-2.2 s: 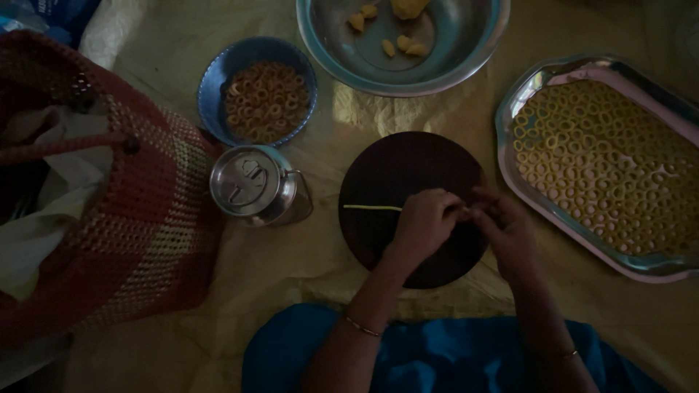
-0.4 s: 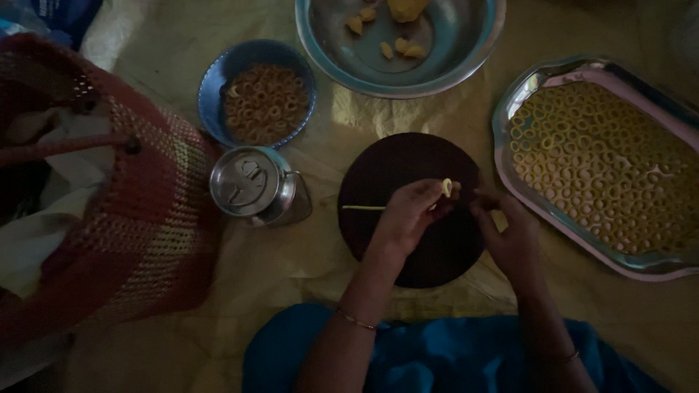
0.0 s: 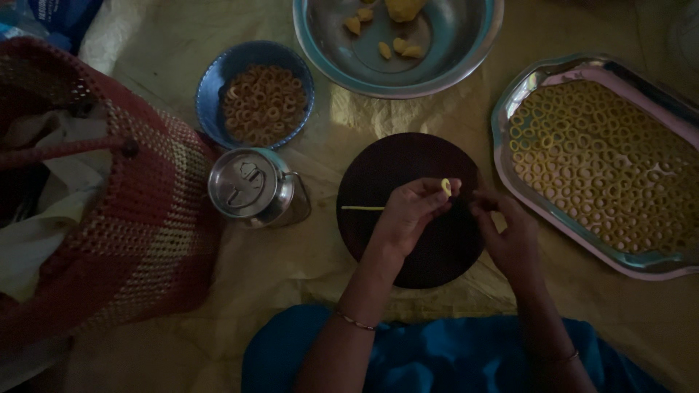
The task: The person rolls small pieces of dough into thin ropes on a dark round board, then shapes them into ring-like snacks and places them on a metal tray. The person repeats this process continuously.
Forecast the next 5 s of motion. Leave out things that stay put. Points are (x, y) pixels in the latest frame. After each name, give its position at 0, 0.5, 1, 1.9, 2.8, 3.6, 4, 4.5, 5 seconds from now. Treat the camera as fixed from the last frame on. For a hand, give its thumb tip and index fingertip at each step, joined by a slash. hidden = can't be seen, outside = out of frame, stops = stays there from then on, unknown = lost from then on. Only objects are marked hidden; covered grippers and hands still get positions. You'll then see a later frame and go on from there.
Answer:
left hand: (445, 192)/(450, 183) (431, 187)/(447, 185) (432, 187)/(439, 177) (421, 179)/(442, 180) (437, 189)/(443, 187) (434, 183)/(440, 186) (437, 179)/(432, 206) (442, 184)/(442, 170) (441, 194)/(437, 181)
right hand: (477, 210)/(479, 194) (469, 214)/(468, 200) (466, 210)/(465, 195) (452, 198)/(462, 179) (466, 195)/(471, 178) (466, 194)/(466, 182) (450, 204)/(443, 184) (459, 193)/(463, 185) (540, 183)/(547, 174)

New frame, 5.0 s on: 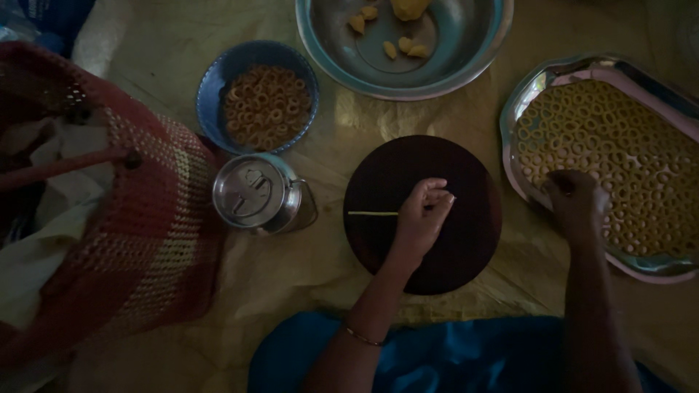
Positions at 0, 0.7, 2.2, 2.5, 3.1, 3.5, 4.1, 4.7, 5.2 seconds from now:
thin yellow dough rope: (389, 214) (389, 214) (418, 219) (428, 218) (438, 201) (403, 205) (442, 189) (437, 200) (437, 218)
left hand: (450, 198)/(446, 184) (446, 195)/(445, 187) (409, 171)/(414, 178) (427, 184)/(427, 183) (434, 208)/(431, 204) (437, 193)/(433, 194) (430, 178)/(447, 173) (443, 203)/(434, 199) (411, 176)/(410, 168)
right hand: (547, 185)/(554, 176) (549, 182)/(548, 178) (456, 205)/(454, 192) (465, 204)/(465, 194) (479, 196)/(477, 185) (470, 196)/(469, 185) (477, 196)/(470, 190) (489, 196)/(485, 183) (466, 206)/(465, 197)

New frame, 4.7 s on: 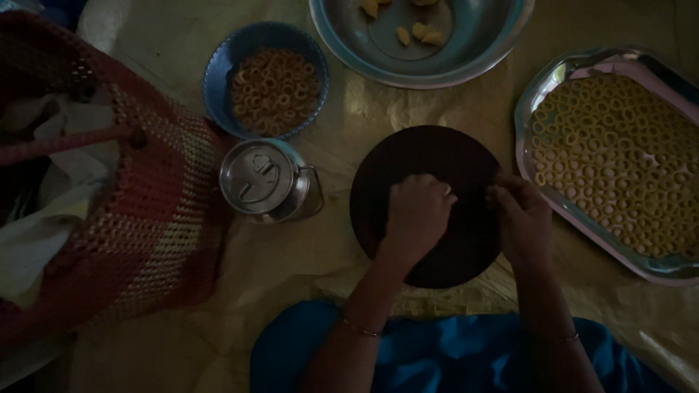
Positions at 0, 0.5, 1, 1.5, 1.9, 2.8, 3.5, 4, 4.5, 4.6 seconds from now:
thin yellow dough rope: (447, 193) (445, 212) stops
left hand: (453, 197)/(444, 192) (422, 168)/(421, 160) stops
right hand: (501, 191)/(497, 178) (476, 201)/(476, 191) (416, 235)/(418, 229) (412, 230)/(421, 229) (413, 231)/(419, 223) (417, 245)/(422, 231) (407, 259)/(420, 226) (414, 261)/(432, 236) (392, 272)/(412, 234) (392, 273)/(415, 234)

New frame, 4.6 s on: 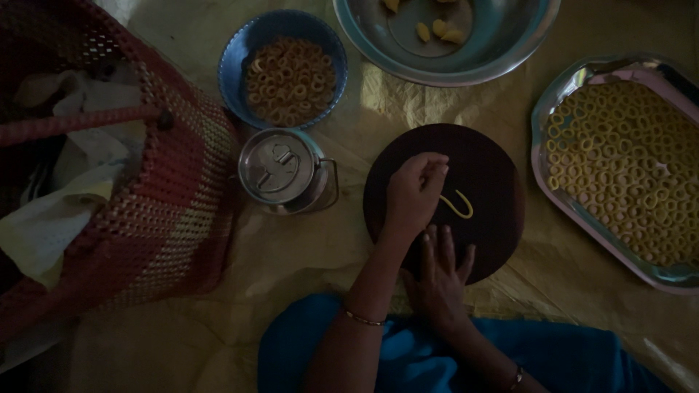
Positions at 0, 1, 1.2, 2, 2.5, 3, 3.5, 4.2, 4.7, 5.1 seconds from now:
thin yellow dough rope: (460, 213) (460, 213) (460, 213) (472, 203) (491, 197) (481, 188) (478, 190) (489, 185) hidden hidden
left hand: (443, 166)/(444, 158) (444, 165)/(445, 157) (444, 167)/(445, 160) (455, 177)/(456, 169) (472, 208)/(471, 208) (466, 180)/(473, 183) (473, 185)/(475, 186) (480, 190)/(481, 186) (481, 193)/(483, 183) (483, 201)/(490, 193)
right hand: (403, 272)/(428, 234) (414, 269)/(424, 239) (472, 215)/(472, 205) (495, 194)/(492, 184) (515, 196)/(513, 187) (501, 202)/(506, 197) (485, 200)/(487, 194) (506, 194)/(509, 187) (492, 196)/(492, 192) (490, 195)/(497, 195)

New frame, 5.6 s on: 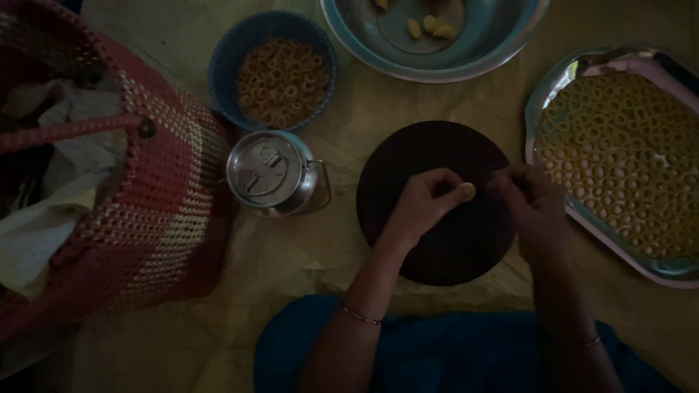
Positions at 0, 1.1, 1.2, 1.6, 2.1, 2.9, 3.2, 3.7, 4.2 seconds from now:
left hand: (473, 189)/(468, 194) (459, 182)/(464, 188) (465, 186)/(466, 191) (463, 187)/(464, 190) (458, 178)/(456, 171) (469, 192)/(462, 188) (474, 195)/(472, 193) (466, 185)/(471, 194) (462, 178)/(472, 178)
right hand: (501, 179)/(496, 177) (483, 189)/(476, 171) (476, 194)/(469, 173) (469, 195)/(465, 185) (482, 193)/(485, 169) (486, 190)/(484, 173) (485, 188)/(480, 173) (485, 188)/(484, 173) (497, 179)/(493, 167)

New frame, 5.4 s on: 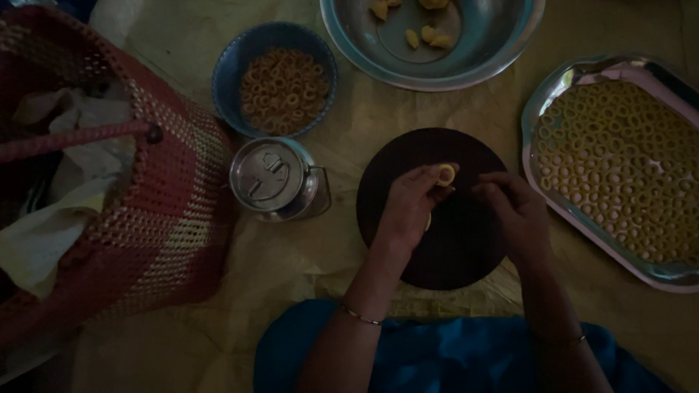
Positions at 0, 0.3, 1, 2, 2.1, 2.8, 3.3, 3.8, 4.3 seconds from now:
small yellow dough ring: (446, 175) (448, 169) (445, 170) (444, 190) (445, 192) (461, 192) (472, 192) (462, 199) (466, 202)
left hand: (434, 168)/(449, 168) (433, 167)/(452, 163) (443, 175)/(450, 168) (435, 170)/(451, 177) (444, 173)/(448, 188) (454, 177)/(457, 183) (466, 189)/(464, 186) (460, 193)/(465, 194) (465, 201)/(467, 207)
right hand: (488, 188)/(482, 178) (486, 188)/(480, 180) (482, 193)/(477, 184) (482, 192)/(475, 184) (482, 191)/(475, 182) (463, 198)/(464, 183) (476, 192)/(481, 184) (480, 200)/(478, 185) (479, 204)/(475, 193)

